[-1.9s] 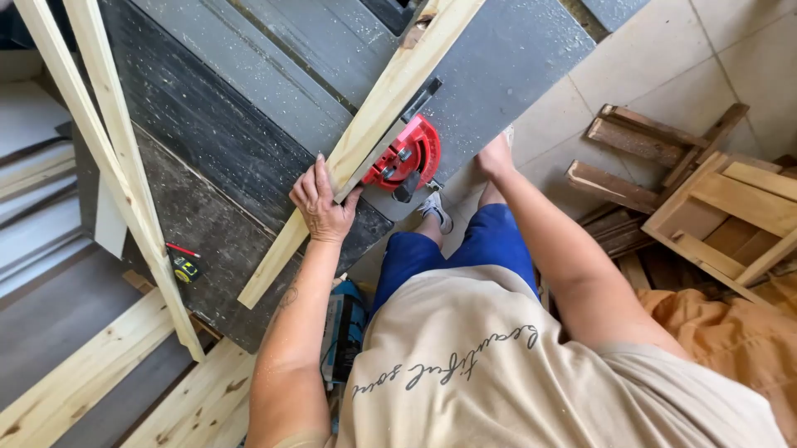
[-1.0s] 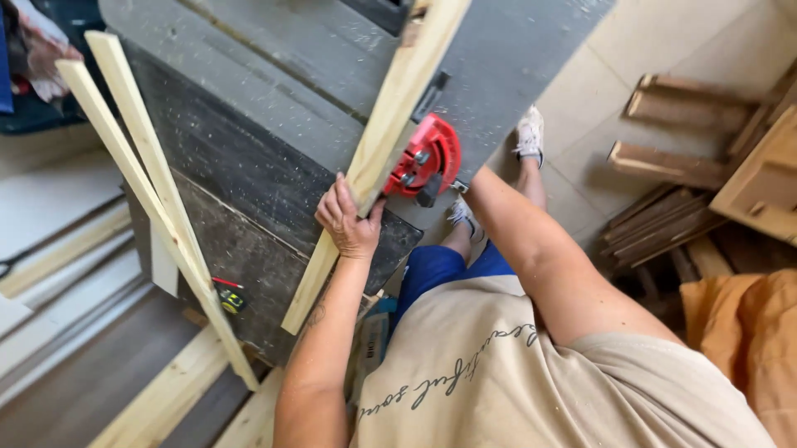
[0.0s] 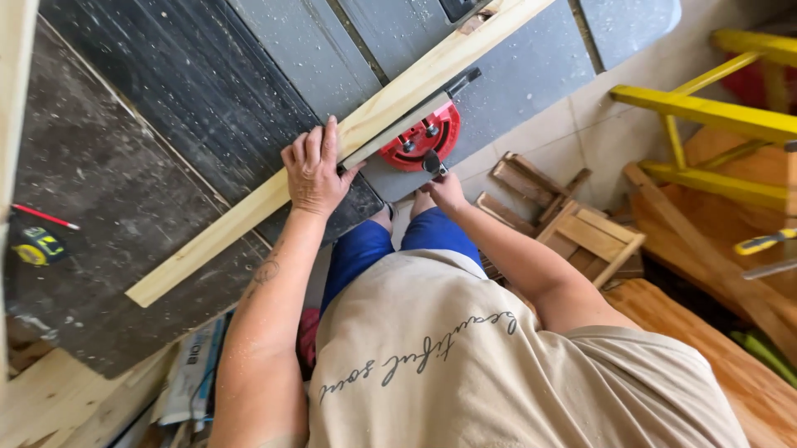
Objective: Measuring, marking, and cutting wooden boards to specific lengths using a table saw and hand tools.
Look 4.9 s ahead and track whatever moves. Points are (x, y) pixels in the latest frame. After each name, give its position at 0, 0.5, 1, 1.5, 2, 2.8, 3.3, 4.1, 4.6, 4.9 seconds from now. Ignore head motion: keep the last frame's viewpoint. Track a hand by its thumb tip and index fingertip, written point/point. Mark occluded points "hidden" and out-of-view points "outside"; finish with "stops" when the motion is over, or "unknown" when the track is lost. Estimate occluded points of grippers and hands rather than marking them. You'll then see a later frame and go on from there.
pine board with a knot: (342, 142) (287, 181) (324, 150) (352, 132) (341, 138) (333, 121) (334, 108) (321, 95) (327, 88) (303, 100)
red miter gauge: (420, 133) (411, 146) (415, 136) (416, 136) (431, 127) (417, 115) (416, 109) (403, 95) (401, 90) (402, 87)
left hand: (367, 160)/(331, 119) (315, 188)/(299, 151) (305, 187)/(294, 148) (387, 150)/(367, 101) (387, 139)/(376, 86) (381, 118)/(388, 64) (370, 109)/(387, 56) (366, 100)/(375, 38) (365, 97)/(375, 36) (373, 96)/(374, 29)
right hand: (420, 184)/(423, 189) (396, 186)/(400, 176) (395, 144)/(356, 103) (431, 181)/(435, 179) (446, 165)/(444, 173) (429, 160)/(450, 205) (423, 146)/(443, 155) (411, 130)/(430, 135) (412, 139)/(409, 93) (413, 123)/(409, 84)

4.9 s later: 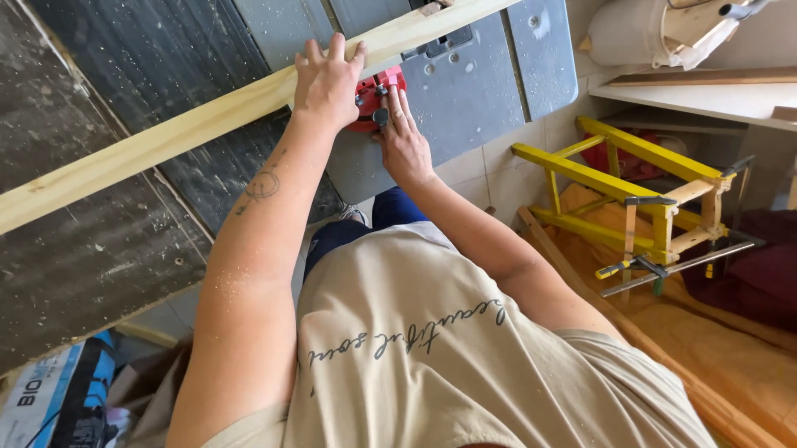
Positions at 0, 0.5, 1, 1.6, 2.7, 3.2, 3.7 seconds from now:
pine board with a knot: (280, 90) (278, 81) (272, 77) (265, 74) (250, 66) (250, 59) hidden
red miter gauge: (375, 100) (372, 92) (370, 90) (368, 85) (363, 75) (360, 70) (355, 79)
left hand: (349, 101)/(360, 43) (346, 95)/(357, 36) (344, 91)/(355, 32) (342, 87)/(352, 25) (337, 75)/(346, 12) (331, 73)/(342, 11) (324, 77)/(339, 16)
right hand: (378, 133)/(382, 98) (375, 125)/(379, 91) (375, 121)/(376, 86) (374, 117)/(372, 82) (365, 108)/(366, 76) (498, 21)/(477, 18) unknown

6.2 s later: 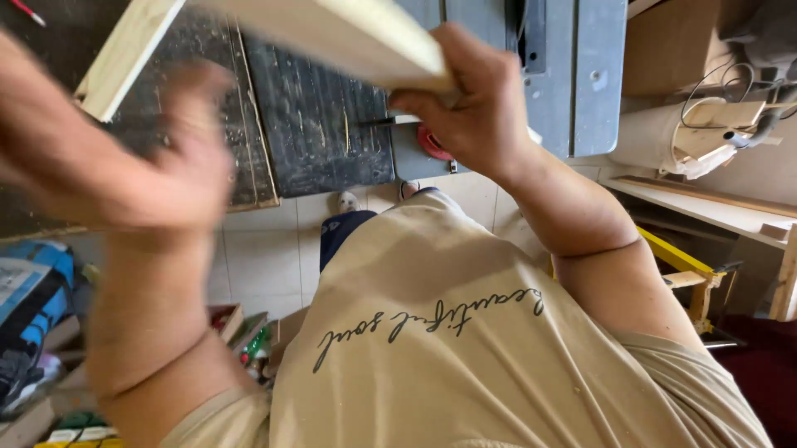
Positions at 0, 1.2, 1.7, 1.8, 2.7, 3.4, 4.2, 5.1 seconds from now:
pine board with a knot: (349, 35) (420, 92) (456, 90) (457, 90) (466, 80) (488, 48) (494, 45) (485, 41)
red miter gauge: (437, 139) (437, 139) (442, 141) (441, 140) (442, 132) (442, 108) (440, 101) (444, 94)
right hand: (393, 98)/(422, 66) (438, 155)/(453, 146) (452, 155)/(465, 134) (452, 154)/(465, 134) (448, 143)/(461, 119) (450, 119)/(462, 94) (448, 115)/(459, 93) (445, 111)/(460, 86)

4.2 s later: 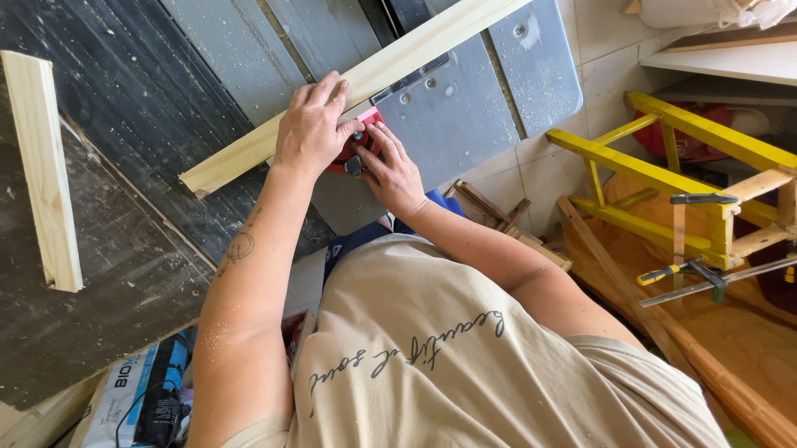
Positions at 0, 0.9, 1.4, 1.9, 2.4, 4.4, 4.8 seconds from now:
pine board with a knot: (367, 78) (355, 79) (354, 77) (344, 76) (335, 73) (257, 99) (254, 173)
red miter gauge: (355, 138) (353, 134) (352, 134) (348, 129) (346, 125) (327, 113) (349, 160)
left hand: (362, 121)/(344, 81) (361, 112)/(345, 76) (360, 108)/(344, 75) (358, 104)/(341, 70) (355, 98)/(338, 63) (337, 88)/(319, 55) (271, 203)/(242, 150)
right hand: (358, 167)/(354, 145) (352, 165)/(352, 137) (352, 165)/(352, 135) (350, 160)/(349, 131) (348, 155)/(346, 127) unknown

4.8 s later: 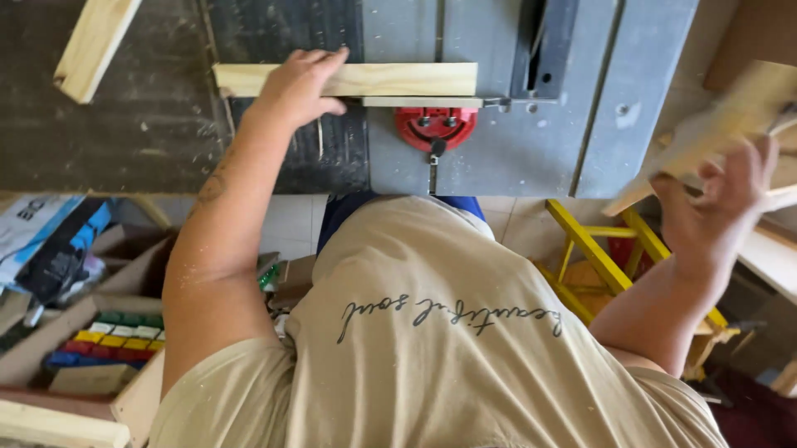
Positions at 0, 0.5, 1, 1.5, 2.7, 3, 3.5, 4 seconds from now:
pine board with a knot: (346, 80) (237, 62) (155, 157) (157, 148) (150, 138) (142, 139) (148, 140) (138, 129)
short plain pine board: (710, 134) (481, 65) (156, 117) (162, 132) (157, 132) (149, 130) (155, 129) (147, 123)
left hand: (345, 116)/(349, 51) (242, 131)/(211, 102) (174, 198)/(120, 144) (155, 166)/(118, 129) (63, 159)/(51, 143) (64, 159)/(29, 146) (74, 161)/(27, 142) (76, 157)/(28, 115)
right hand: (661, 165)/(699, 129) (479, 72)/(489, 20) (154, 156)/(148, 121) (258, 104)/(262, 65) (267, 118)/(275, 111) (274, 126)/(272, 113) (269, 126)/(264, 105) (252, 134)/(262, 91)

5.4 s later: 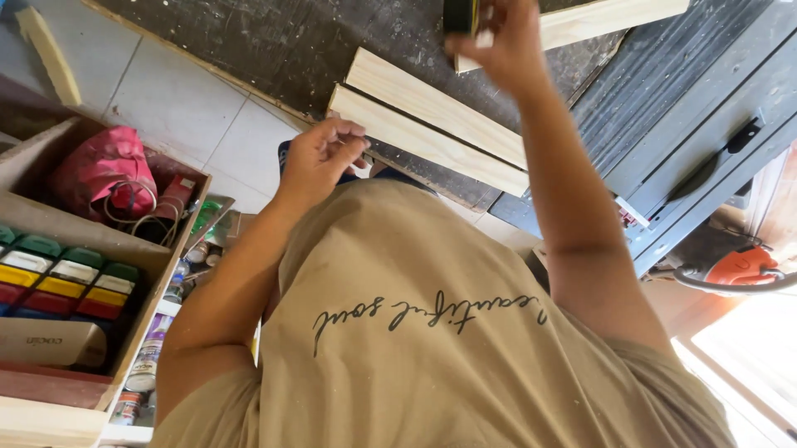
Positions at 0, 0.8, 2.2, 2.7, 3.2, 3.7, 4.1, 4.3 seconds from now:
pine board with a knot: (428, 142) (408, 139) (405, 144) (429, 153) (429, 153) (417, 148) stops
black and yellow tape measure: (462, 17) (445, 212) (379, 184) (459, 215) (529, 204) stops
left hand: (361, 143)/(362, 132) (448, 210)/(445, 188) (379, 159)/(377, 160) (455, 208)/(443, 192) (328, 122)/(324, 112) (309, 99)/(307, 95) stops
right hand: (435, 81)/(471, 9) (484, 191)/(502, 163) (416, 209)/(419, 151) (447, 248)/(442, 196) (523, 213)/(529, 200) (518, 195)/(511, 194) (520, 189)/(510, 186) (518, 187)/(508, 189)

